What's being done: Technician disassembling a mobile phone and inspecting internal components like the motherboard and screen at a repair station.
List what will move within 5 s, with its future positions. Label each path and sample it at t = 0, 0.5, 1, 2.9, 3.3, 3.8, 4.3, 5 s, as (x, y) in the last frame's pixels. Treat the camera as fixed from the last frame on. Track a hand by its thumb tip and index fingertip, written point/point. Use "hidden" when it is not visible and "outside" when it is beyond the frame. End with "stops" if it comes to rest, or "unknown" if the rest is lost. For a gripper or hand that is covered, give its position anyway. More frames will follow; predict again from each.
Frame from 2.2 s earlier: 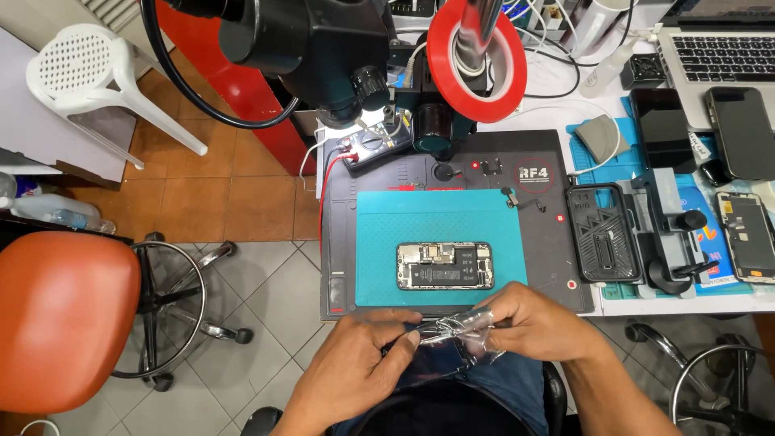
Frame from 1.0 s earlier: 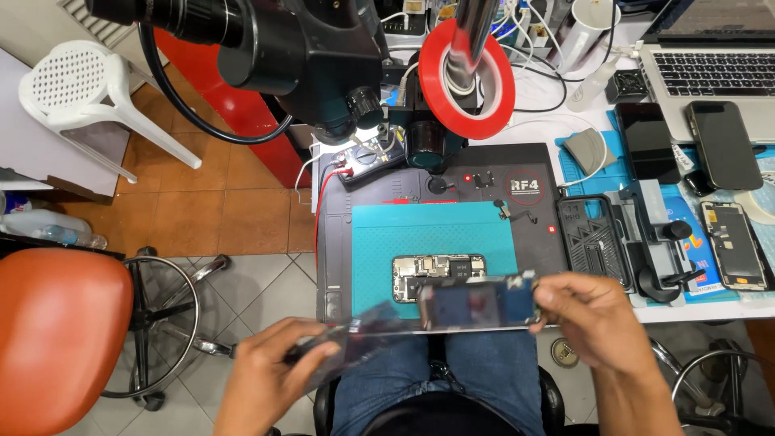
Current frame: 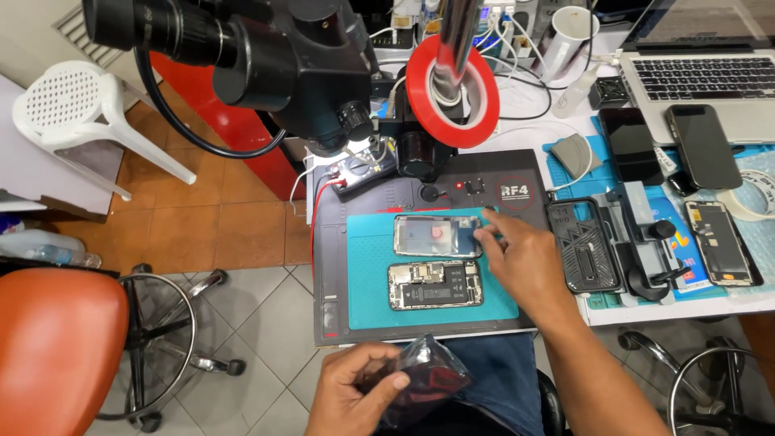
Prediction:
anti-static plastic bag: (418, 378) (522, 340) (766, 141) hidden hidden hidden hidden hidden
clear protective film with red stamp: (426, 236) (426, 236) (426, 236) (426, 236) (426, 236) (426, 235) (505, 185) (505, 180)
left hand: (407, 373)/(404, 360) (493, 356)/(472, 297) (409, 315)/(396, 283) (397, 296)/(384, 272) (395, 277)/(385, 259) stops
right hand: (480, 233)/(485, 211) (570, 325)/(580, 306) outside (673, 231)/(712, 203) (441, 254)/(439, 218) (447, 235)/(436, 216) (530, 191)/(518, 184) (457, 253)/(452, 212)

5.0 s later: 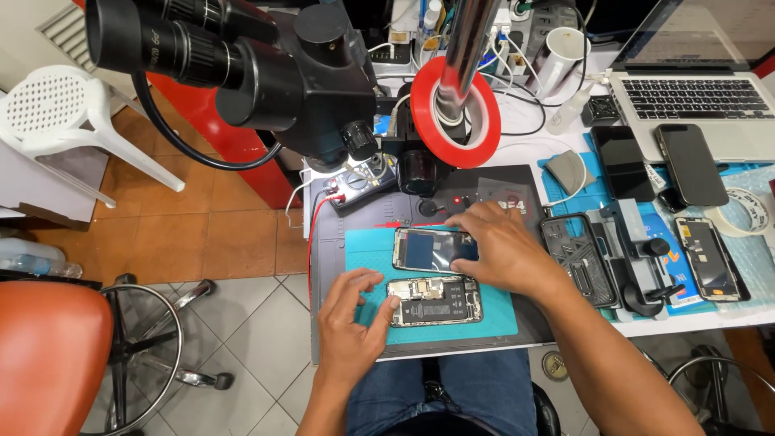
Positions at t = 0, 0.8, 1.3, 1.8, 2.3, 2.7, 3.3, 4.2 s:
replacement phone screen with blue backing: (436, 251) (439, 334) (445, 330) (456, 315) (460, 315) (459, 326) (467, 328) (449, 326)
left hand: (393, 298)/(383, 280) (436, 342)/(438, 324) (441, 340)/(420, 301) (453, 338)/(447, 337) (446, 338)/(440, 340) (434, 334)/(429, 339) (394, 337)/(400, 332) (444, 354)/(435, 341)
right hand: (454, 269)/(449, 228) (473, 297)/(470, 305) (464, 338)/(486, 285) (466, 349)/(493, 299) (471, 351)/(501, 297) (475, 349)/(504, 298) (492, 339)/(517, 294) (461, 358)/(464, 323)

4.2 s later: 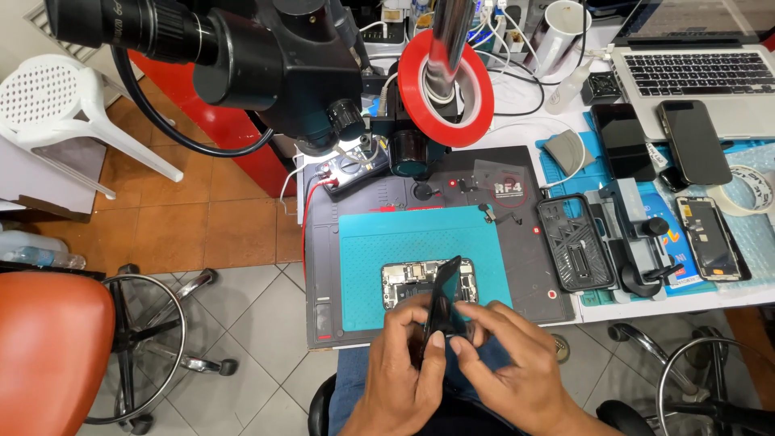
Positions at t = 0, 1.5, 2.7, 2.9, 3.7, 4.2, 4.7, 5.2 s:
replacement phone screen with blue backing: (443, 308) (416, 317) (397, 303) (398, 303) (388, 307) (377, 314) (408, 326) (443, 337)
left hand: (438, 335)/(429, 322) (382, 316)/(417, 300) (384, 316)/(397, 291) (383, 315)/(397, 292) (355, 299)/(374, 279) (328, 292)/(377, 263) (361, 288)/(419, 272) (402, 289)/(466, 298)
right hand: (456, 339)/(458, 304) (436, 359)/(427, 350) (405, 354)/(413, 353) (405, 354)/(412, 356) (398, 383)/(409, 388) (560, 268)/(575, 256) (554, 125)/(577, 92) (417, 359)/(425, 278)

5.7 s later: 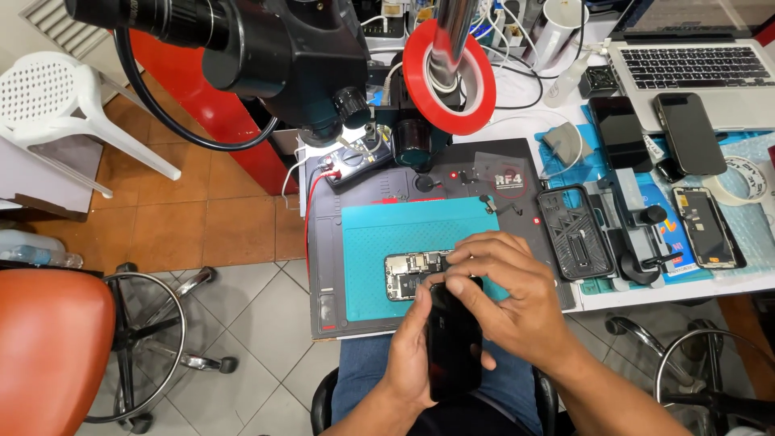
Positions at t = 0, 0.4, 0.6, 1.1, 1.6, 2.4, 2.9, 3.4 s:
replacement phone screen with blue backing: (453, 339) (463, 345) (455, 334) (474, 305) (428, 287) (366, 285) (352, 279) (389, 263)
opened phone body with exposed battery: (420, 272) (420, 272) (420, 272) (420, 272) (420, 272) (420, 272) (462, 263) (502, 255)
left hand: (421, 285)/(462, 273) (443, 299)/(474, 296) (455, 313)/(463, 294) (441, 315)/(429, 269) (419, 310)/(392, 279) (337, 283)/(326, 268) (329, 262)/(310, 245) (375, 249)/(357, 227)
right hand: (443, 284)/(448, 276) (462, 275)/(462, 284) (476, 331)/(490, 277) (489, 297)/(480, 285) (443, 306)/(446, 282) (450, 311)/(453, 237) (478, 298)/(485, 243) (522, 290)/(532, 253)

